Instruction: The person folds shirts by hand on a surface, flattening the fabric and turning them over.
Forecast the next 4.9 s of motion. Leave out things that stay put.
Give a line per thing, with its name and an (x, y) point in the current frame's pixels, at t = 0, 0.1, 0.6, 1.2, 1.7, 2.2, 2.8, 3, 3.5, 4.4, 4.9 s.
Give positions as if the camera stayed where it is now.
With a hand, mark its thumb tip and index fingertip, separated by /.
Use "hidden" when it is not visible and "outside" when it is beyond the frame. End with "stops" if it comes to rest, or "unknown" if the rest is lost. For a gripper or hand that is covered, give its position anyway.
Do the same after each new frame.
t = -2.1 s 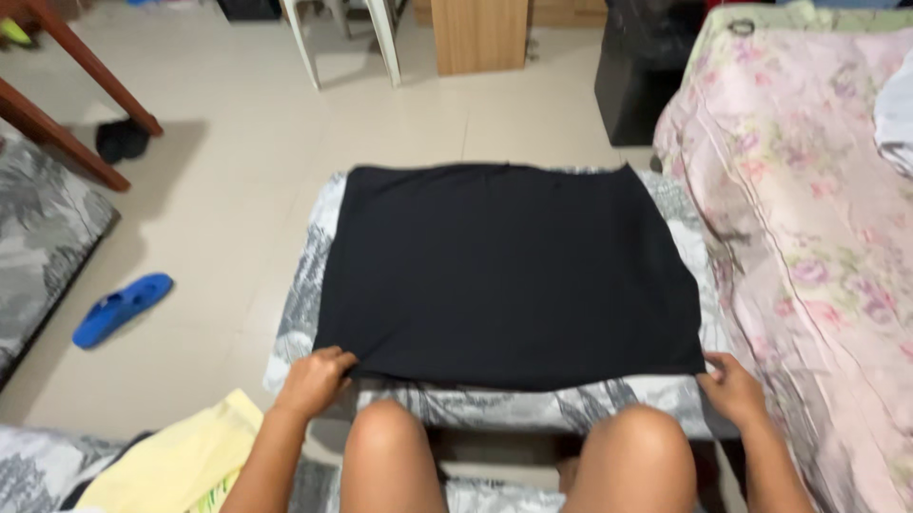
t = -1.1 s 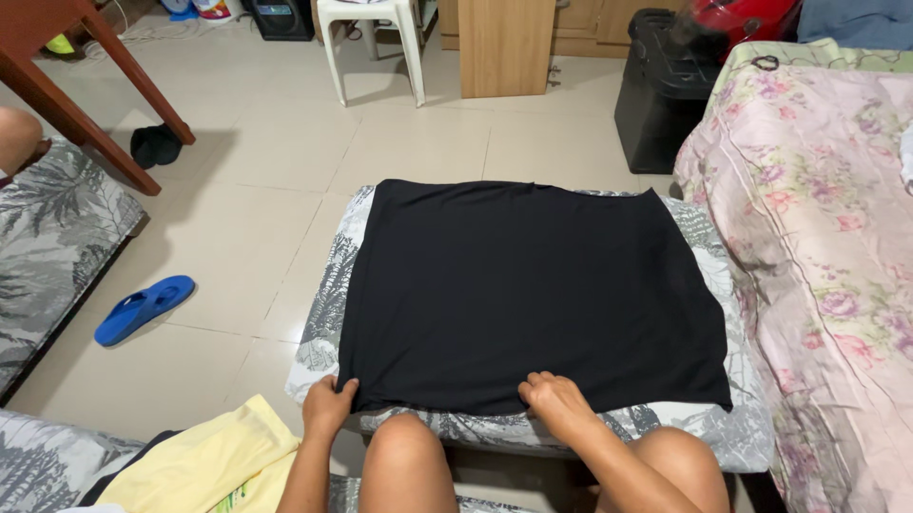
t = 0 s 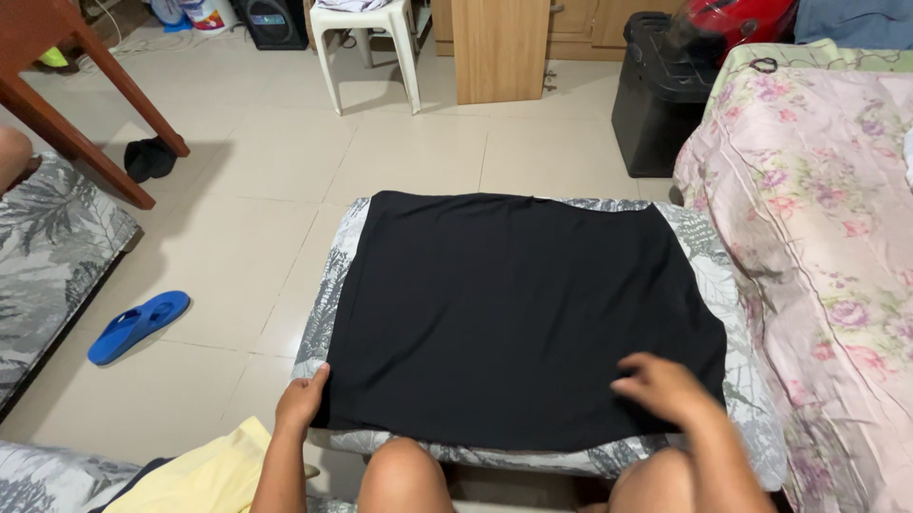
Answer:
black shirt with pink print: (519, 322) (520, 325) (523, 330) (525, 326) (523, 327) (529, 318) (522, 316) (524, 318) (526, 297) (519, 287) (524, 295)
left hand: (326, 366)/(320, 390) (328, 360)/(321, 385) (348, 360)/(327, 375) (331, 367)/(320, 373) (340, 320)/(329, 339) (348, 298)/(335, 314) (366, 212)/(355, 233) (365, 200)/(358, 221) (368, 207)/(363, 205) (452, 233)/(429, 208) (446, 273)/(425, 246)
right hand: (620, 389)/(627, 367) (665, 377)/(684, 358) (692, 385)/(709, 393) (716, 383)/(736, 386) (708, 341)/(728, 361) (720, 331)/(736, 351) (660, 238)/(681, 244) (658, 230)/(674, 234) (674, 225)/(682, 235) (526, 227)/(542, 204) (601, 303)/(613, 269)

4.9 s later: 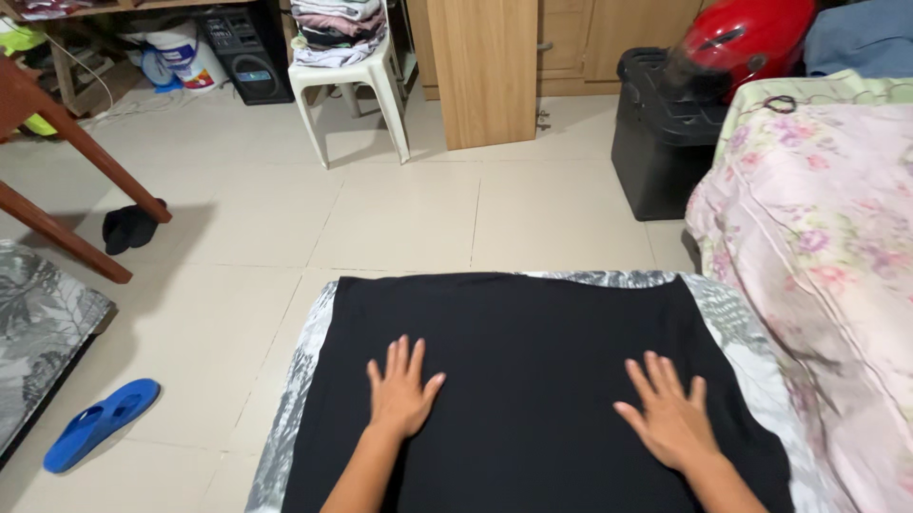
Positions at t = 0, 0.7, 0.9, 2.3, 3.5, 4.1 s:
black shirt with pink print: (528, 399) (536, 436) (544, 430) (532, 430) (537, 444) (537, 432)
left hand: (435, 374)/(411, 340) outside/(433, 468) outside/(415, 478) outside outside outside
right hand: (621, 408)/(633, 363) outside/(653, 477) outside/(765, 494) (780, 506)/(819, 500) outside outside

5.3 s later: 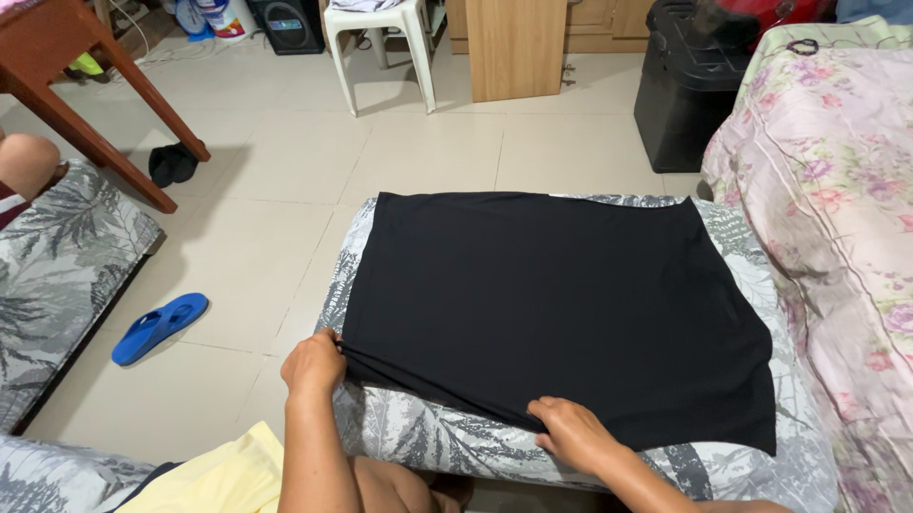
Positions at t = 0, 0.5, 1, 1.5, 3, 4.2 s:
black shirt with pink print: (553, 313) (553, 312) (553, 304) (541, 298) (530, 298) (530, 308)
left hand: (333, 349)/(336, 341) (331, 347)/(333, 338) (332, 342)/(331, 337) (330, 337)/(334, 332) (336, 342)/(328, 358) (375, 334)/(364, 309)
right hand: (535, 442)/(533, 416) (641, 428)/(618, 412) (687, 422)/(670, 409) (695, 401)/(689, 394) (754, 357)/(763, 366) (733, 363)/(753, 358)

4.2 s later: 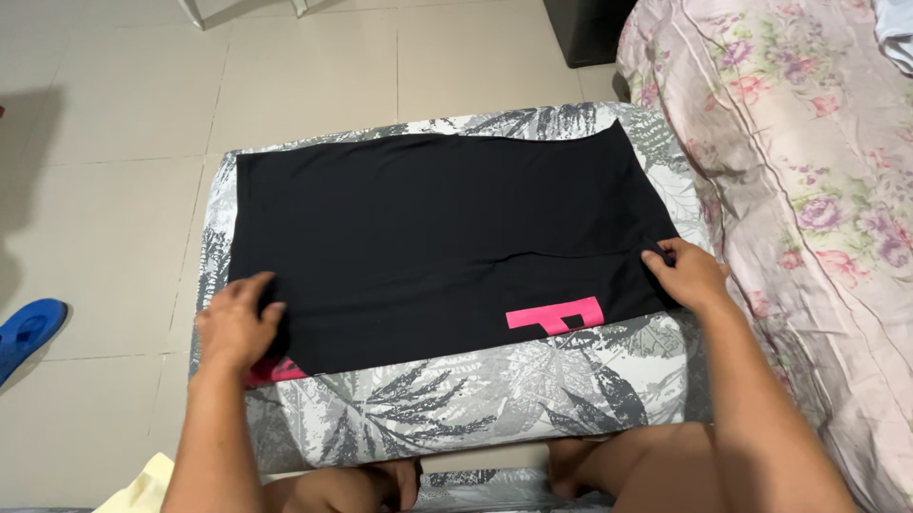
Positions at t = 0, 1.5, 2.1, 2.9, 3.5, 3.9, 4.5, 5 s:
black shirt with pink print: (445, 242) (447, 236) (454, 277) (465, 274) (455, 281) (456, 282) (459, 288) (453, 327)
left hand: (273, 306)/(253, 279) (244, 342)/(226, 338) (236, 362)/(209, 346) (247, 321)/(241, 312) (267, 241)/(266, 214) (273, 200)/(282, 172) (224, 267)/(214, 259) (213, 399)/(213, 382)
right hand: (648, 260)/(665, 250) (684, 283)/(685, 294) (690, 319)/(694, 327) (685, 319)/(704, 325) (629, 216)/(624, 197) (597, 187)/(585, 161) (640, 221)/(642, 205) (664, 305)/(660, 302)

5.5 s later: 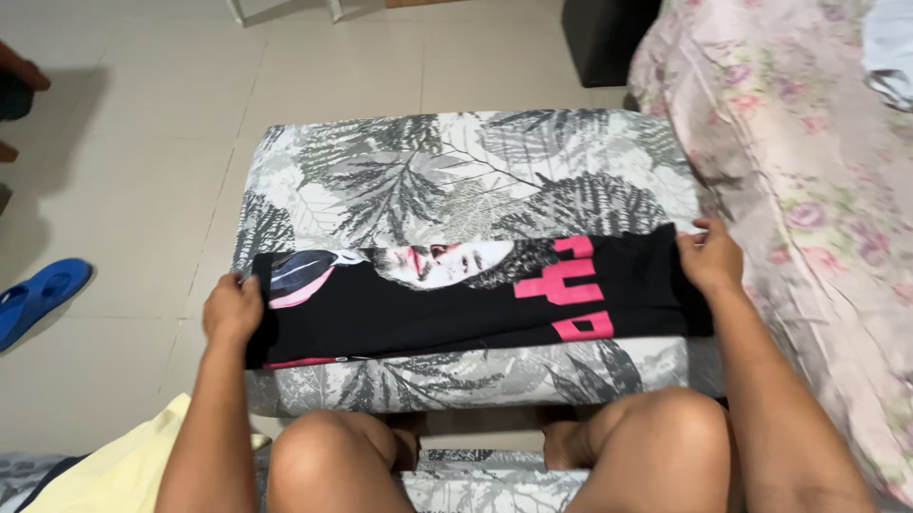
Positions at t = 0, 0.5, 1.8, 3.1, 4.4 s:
left hand: (253, 278)/(239, 274) (269, 246)/(260, 262) (370, 267)/(359, 250) (365, 274)/(352, 245) (292, 280)/(267, 282)
right hand: (674, 238)/(691, 227) (698, 236)/(708, 231) (673, 247)/(665, 221) (686, 251)/(678, 230) (575, 240)/(574, 222)

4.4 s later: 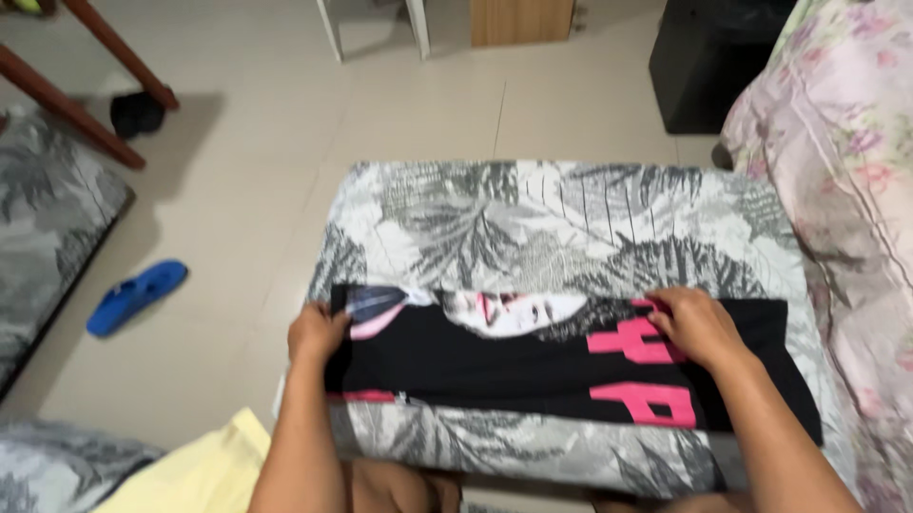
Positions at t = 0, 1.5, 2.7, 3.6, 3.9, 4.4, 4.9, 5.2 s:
left hand: (349, 310)/(325, 308) (346, 300)/(331, 297) (339, 288)/(319, 276) (472, 318)/(451, 280) (405, 295)/(375, 271) (376, 312)/(343, 292) (351, 322)/(299, 323) (354, 323)/(320, 328)
right hand: (651, 313)/(651, 292) (650, 315)/(651, 296) (653, 304)/(654, 303) (519, 354)/(523, 309) (564, 346)/(580, 302) (673, 341)/(711, 304) (683, 327)/(723, 295) (634, 317)/(669, 275)

